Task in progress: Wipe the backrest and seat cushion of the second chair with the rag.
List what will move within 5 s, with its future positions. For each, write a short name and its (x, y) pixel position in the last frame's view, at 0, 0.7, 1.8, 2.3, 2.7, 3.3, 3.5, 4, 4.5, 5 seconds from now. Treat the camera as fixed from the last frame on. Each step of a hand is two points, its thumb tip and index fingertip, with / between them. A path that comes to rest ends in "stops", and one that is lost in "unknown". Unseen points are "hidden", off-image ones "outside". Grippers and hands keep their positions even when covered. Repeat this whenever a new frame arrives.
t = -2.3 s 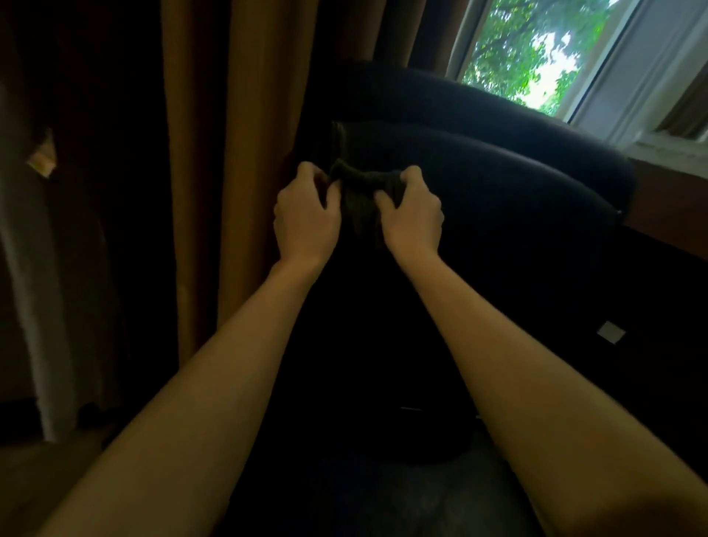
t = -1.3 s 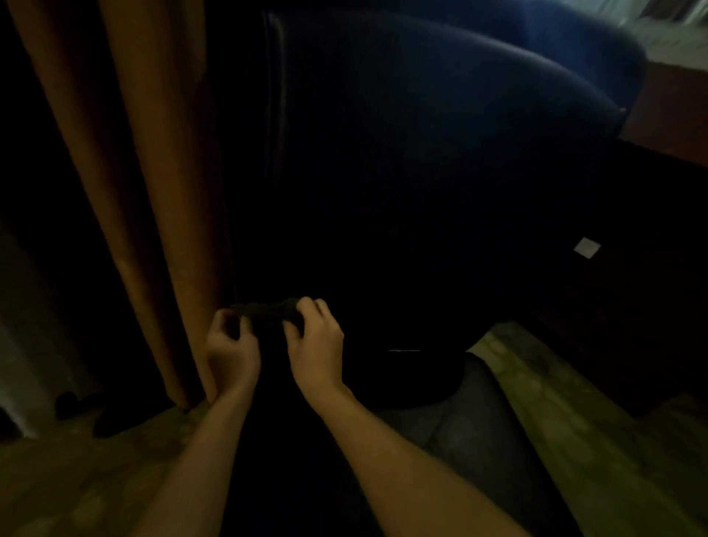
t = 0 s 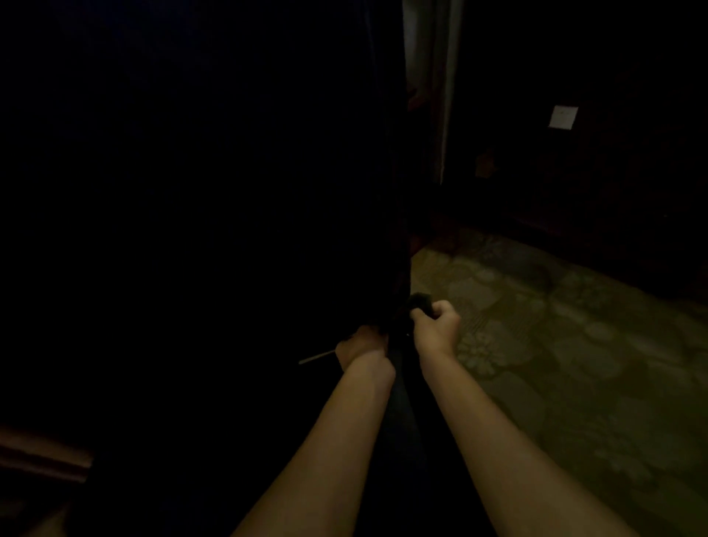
dark olive rag: (407, 316) (406, 273) outside outside (353, 130) (358, 109) outside outside outside outside
left hand: (369, 335)/(365, 336) (386, 302)/(386, 299) outside outside (302, 148)/(317, 128) (300, 100)/(303, 87) outside outside outside outside
right hand: (417, 311)/(420, 313) (408, 241)/(404, 233) outside outside (392, 123)/(394, 112) (393, 117)/(395, 106) outside outside outside outside

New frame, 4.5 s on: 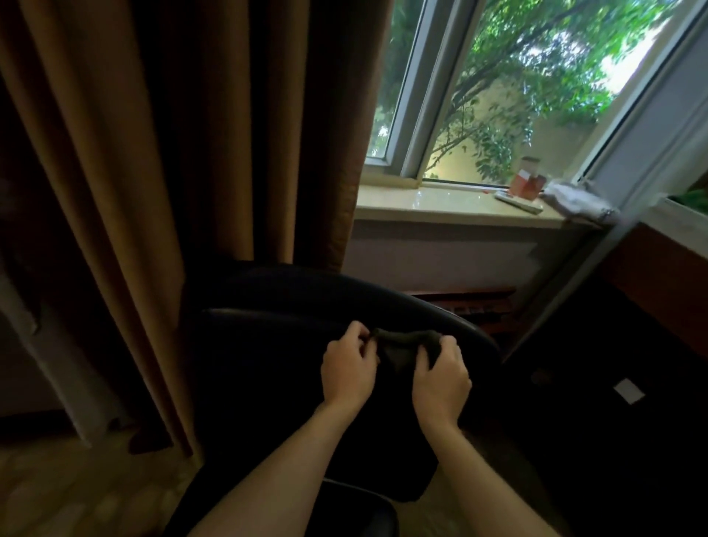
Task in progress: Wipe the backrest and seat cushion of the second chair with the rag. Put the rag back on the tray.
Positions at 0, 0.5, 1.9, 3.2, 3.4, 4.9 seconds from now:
dark olive rag: (399, 350) (332, 281) (236, 410) (401, 534) (463, 532) outside
left hand: (372, 336)/(373, 343) (311, 268)/(306, 278) (215, 385)/(214, 385) (376, 516)/(378, 499) (444, 509)/(447, 487) outside
right hand: (426, 345)/(427, 349) (348, 277)/(356, 278) (254, 400)/(263, 381) (438, 534)/(462, 500) outside/(486, 507) outside

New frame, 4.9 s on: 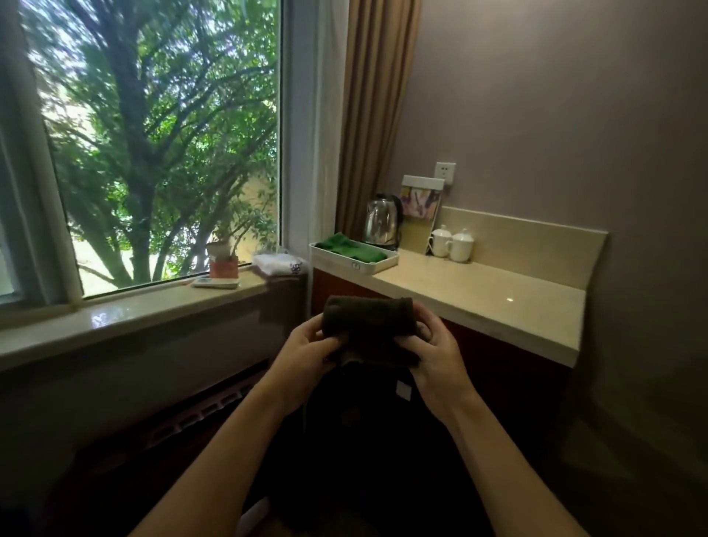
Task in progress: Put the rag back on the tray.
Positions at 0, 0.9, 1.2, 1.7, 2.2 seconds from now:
dark olive rag: (370, 328) (394, 264) (394, 253) (386, 247) (387, 259)
left hand: (346, 341)/(355, 319) (382, 265)/(385, 257) (395, 249)/(393, 250) (383, 242)/(380, 242) (386, 253)/(384, 255)
right hand: (394, 332)/(407, 301) (402, 256)/(410, 252) (401, 241)/(405, 238) (392, 239)/(392, 231) (390, 249)/(390, 247)

